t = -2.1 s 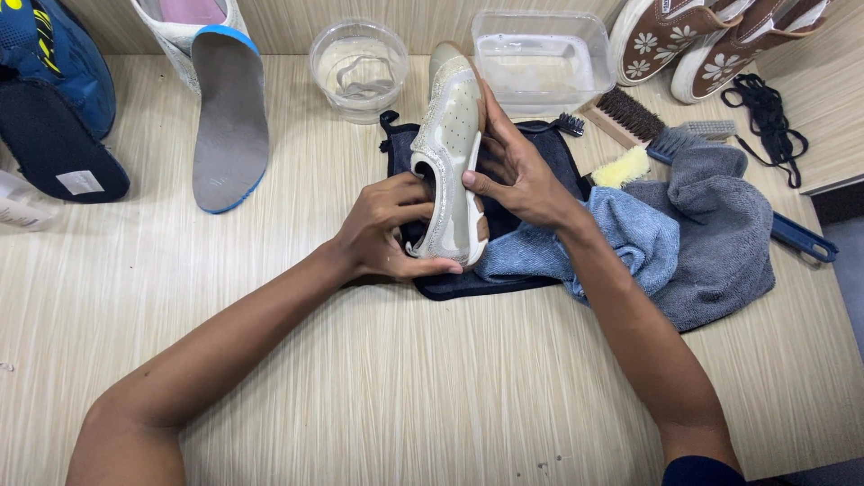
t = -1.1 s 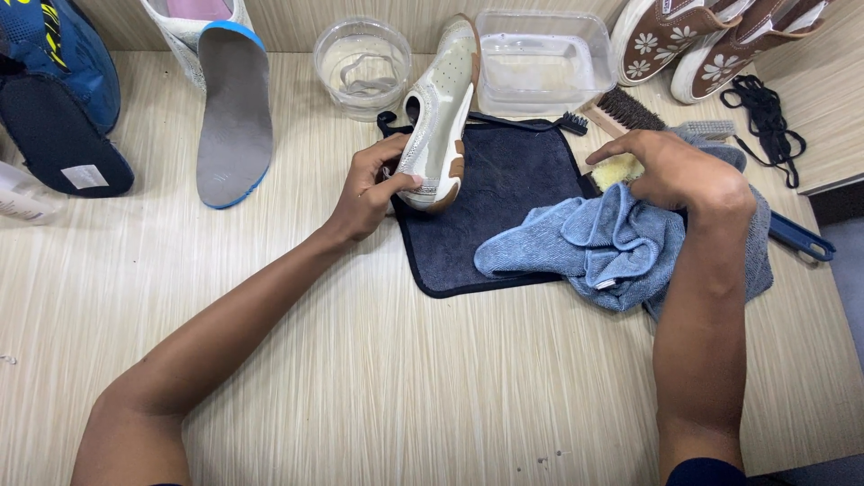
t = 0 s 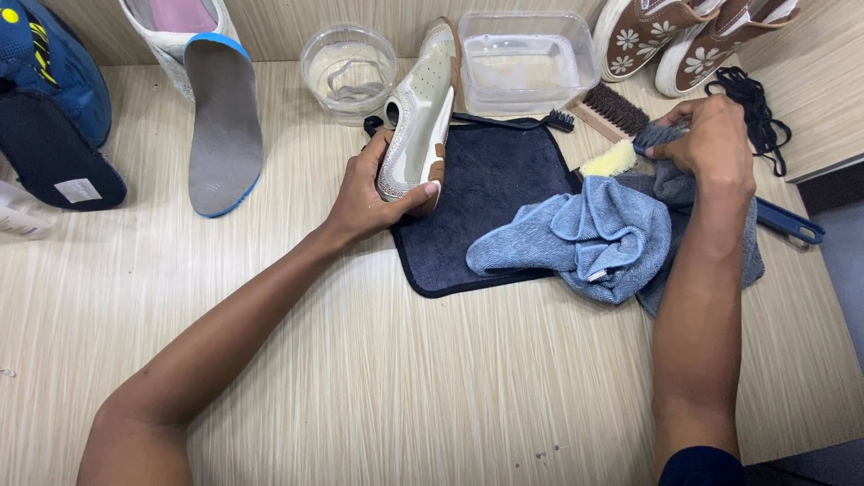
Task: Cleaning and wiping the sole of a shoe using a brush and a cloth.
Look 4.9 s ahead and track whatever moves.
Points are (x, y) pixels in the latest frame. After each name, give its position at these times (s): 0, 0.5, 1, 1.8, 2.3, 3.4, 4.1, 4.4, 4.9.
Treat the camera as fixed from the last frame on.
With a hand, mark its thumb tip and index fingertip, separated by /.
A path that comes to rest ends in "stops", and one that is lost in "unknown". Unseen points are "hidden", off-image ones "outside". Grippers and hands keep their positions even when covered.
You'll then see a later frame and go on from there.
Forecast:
cream sneaker with brown sole: (421, 121) (423, 119) (406, 133) (390, 141) (407, 178) (453, 172) (464, 165) stops
blue long-handled brush: (772, 216) (646, 126) (578, 79) (611, 62) (661, 58) (607, 103) (640, 63) (647, 83) (600, 56)
grey microfiber cloth: (683, 209) (672, 197) (611, 192) (670, 232) stops
left hand: (436, 186)/(407, 156) (434, 186)/(411, 149) (383, 170)/(390, 141) (310, 150)/(338, 136) (290, 150)/(322, 153) (402, 235)/(387, 171) (426, 213)/(431, 139) (432, 227)/(438, 158) (431, 226)/(437, 155)
right hand: (647, 156)/(664, 126) (641, 142)/(661, 118) (576, 72)/(616, 71) (606, 41)/(686, 22) (614, 37)/(657, 8) (548, 98)/(540, 88) (634, 38)/outside (556, 61)/outside (515, 73)/(506, 19)

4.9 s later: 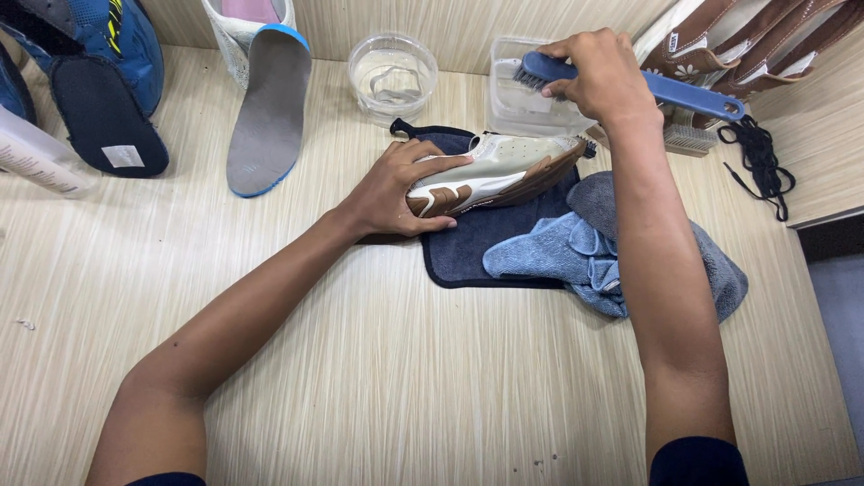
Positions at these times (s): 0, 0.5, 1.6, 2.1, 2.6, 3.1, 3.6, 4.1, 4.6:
blue long-handled brush: (640, 84) (631, 86) (587, 172) (551, 164) (609, 168) (555, 180) (660, 168) (648, 171) (680, 186)
left hand: (456, 226)/(470, 161) (455, 226)/(470, 160) (460, 233)/(465, 158) (462, 234)/(472, 167) (470, 231)/(473, 161) (456, 236)/(470, 165) (464, 224)/(466, 158) (442, 215)/(453, 153) (442, 215)/(450, 151)
right hand: (545, 95)/(542, 46) (538, 94)/(532, 49) (517, 195)/(487, 175) (480, 227)/(446, 213) (543, 186)/(516, 163) (484, 225)/(450, 211) (592, 164)/(587, 127) (653, 170)/(654, 151) (603, 227)/(656, 165)

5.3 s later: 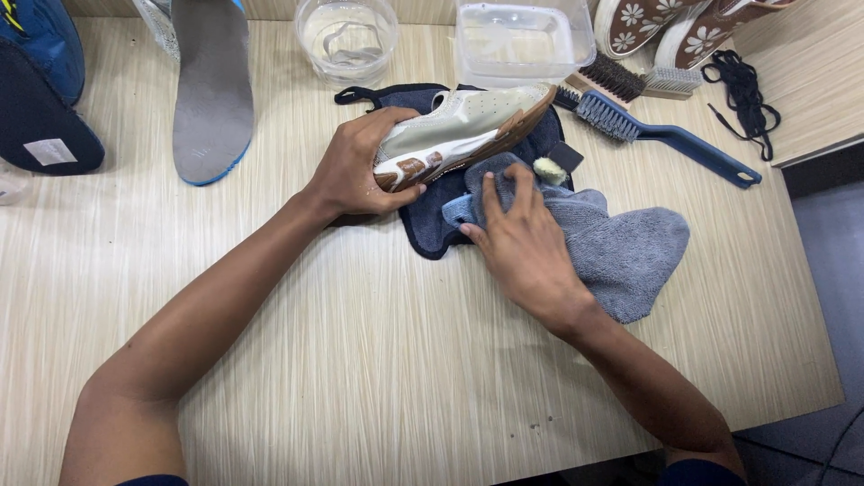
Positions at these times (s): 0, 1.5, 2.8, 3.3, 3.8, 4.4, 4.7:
cream sneaker with brown sole: (462, 136) (465, 131) (453, 130) (462, 125) (474, 128) stops
grey microfiber cloth: (607, 243) (607, 207) stops
light blue microfiber cloth: (560, 203) (503, 237) stops
wooden brush with yellow bristles: (556, 165) (542, 13) (499, 68) (455, 170) (488, 160) (497, 157) (488, 163)
left hand: (424, 187)/(423, 118) (423, 191)/(421, 136) (435, 192)/(421, 112) (451, 208)/(416, 88) (447, 218)/(444, 117) (435, 213)/(446, 119) (433, 209)/(442, 117)
right hand: (463, 217)/(487, 181) outside/(554, 11) (501, 80)/(485, 47) (414, 207)/(438, 160) (443, 190)/(494, 136) (451, 189)/(489, 131) (452, 185)/(490, 137)

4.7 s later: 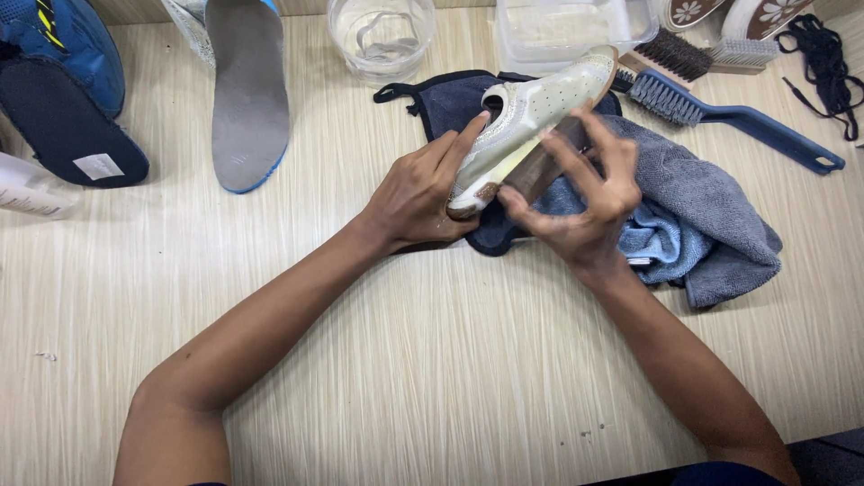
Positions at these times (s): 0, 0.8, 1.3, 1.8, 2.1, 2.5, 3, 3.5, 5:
cream sneaker with brown sole: (527, 123) (498, 121) (491, 123) (522, 119) (533, 118) (525, 119) (515, 109) (532, 110) (523, 113)
grey microfiber cloth: (709, 209) (788, 224) (829, 196) stops
light blue microfiber cloth: (655, 243) (659, 202) (722, 204) stops
wooden brush with yellow bristles: (540, 162) (735, 140) (519, 275) (496, 179) (479, 184) (479, 192) (524, 148) (503, 164) (530, 159)
dark navy cloth mat: (499, 219) (499, 219) (547, 180) (532, 214) stops
left hand: (477, 210)/(489, 114) (460, 192)/(457, 105) (451, 188)/(440, 116) (477, 215)/(474, 135) (477, 219)/(473, 137) (478, 214)/(472, 132) (491, 207)/(473, 129) (474, 200)/(473, 147) (494, 211)/(475, 156)
right hand: (500, 189)/(545, 135) (793, 156)/(767, 130) (503, 244)/(549, 204) (472, 218)/(509, 148) (448, 230)/(472, 155) (447, 244)/(466, 156) (483, 166)/(518, 99) (459, 199)/(493, 146) (490, 187)/(506, 163)

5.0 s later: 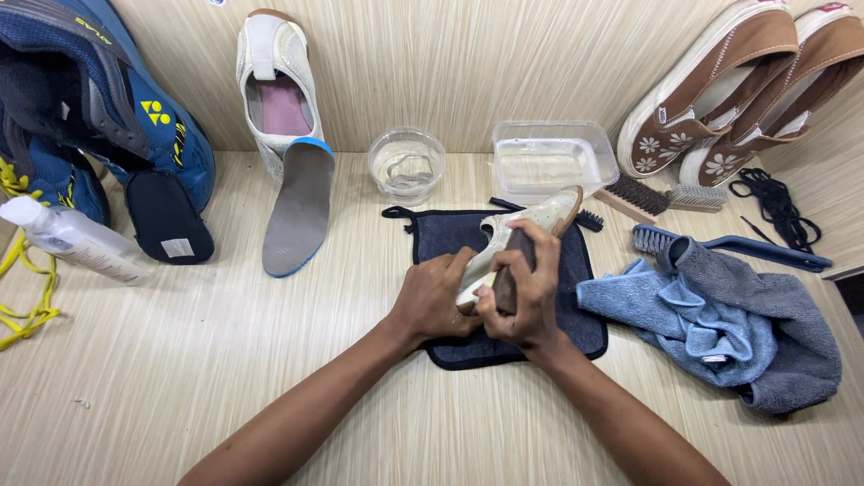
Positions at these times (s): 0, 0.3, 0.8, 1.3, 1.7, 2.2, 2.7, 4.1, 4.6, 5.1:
wooden brush with yellow bristles: (513, 270) (531, 261) (521, 265) (521, 255) (484, 286) (494, 284) (496, 277) (487, 285) (497, 280) (537, 252)
right hand: (480, 290)/(494, 272) (501, 280)/(515, 260) (497, 285)/(494, 277) (472, 265)/(542, 210) (465, 318)/(478, 258) (461, 318)/(477, 270) (467, 308)/(483, 266) (457, 316)/(472, 268) (465, 316)/(480, 275) (495, 267)/(514, 245)

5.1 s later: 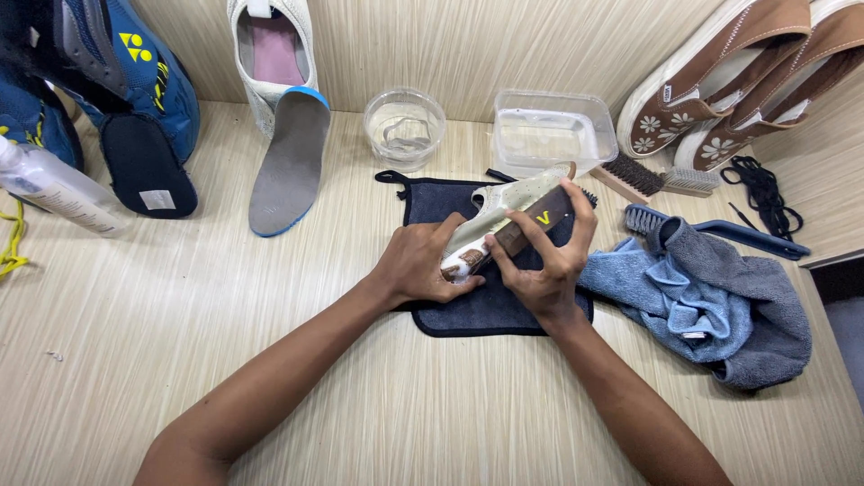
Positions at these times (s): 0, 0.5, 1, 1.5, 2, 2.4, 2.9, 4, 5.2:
wooden brush with yellow bristles: (532, 223) (507, 248) (550, 216) (531, 223) (500, 246) (500, 237) (499, 244) (477, 276) (478, 263)
right hand: (489, 236)/(510, 214) (476, 277)/(491, 234) (508, 223)/(530, 205) (486, 246)/(515, 210) (459, 293)/(487, 239) (468, 264)/(509, 213) (467, 277)/(493, 219) (444, 316)/(458, 256) (446, 308)/(458, 251)

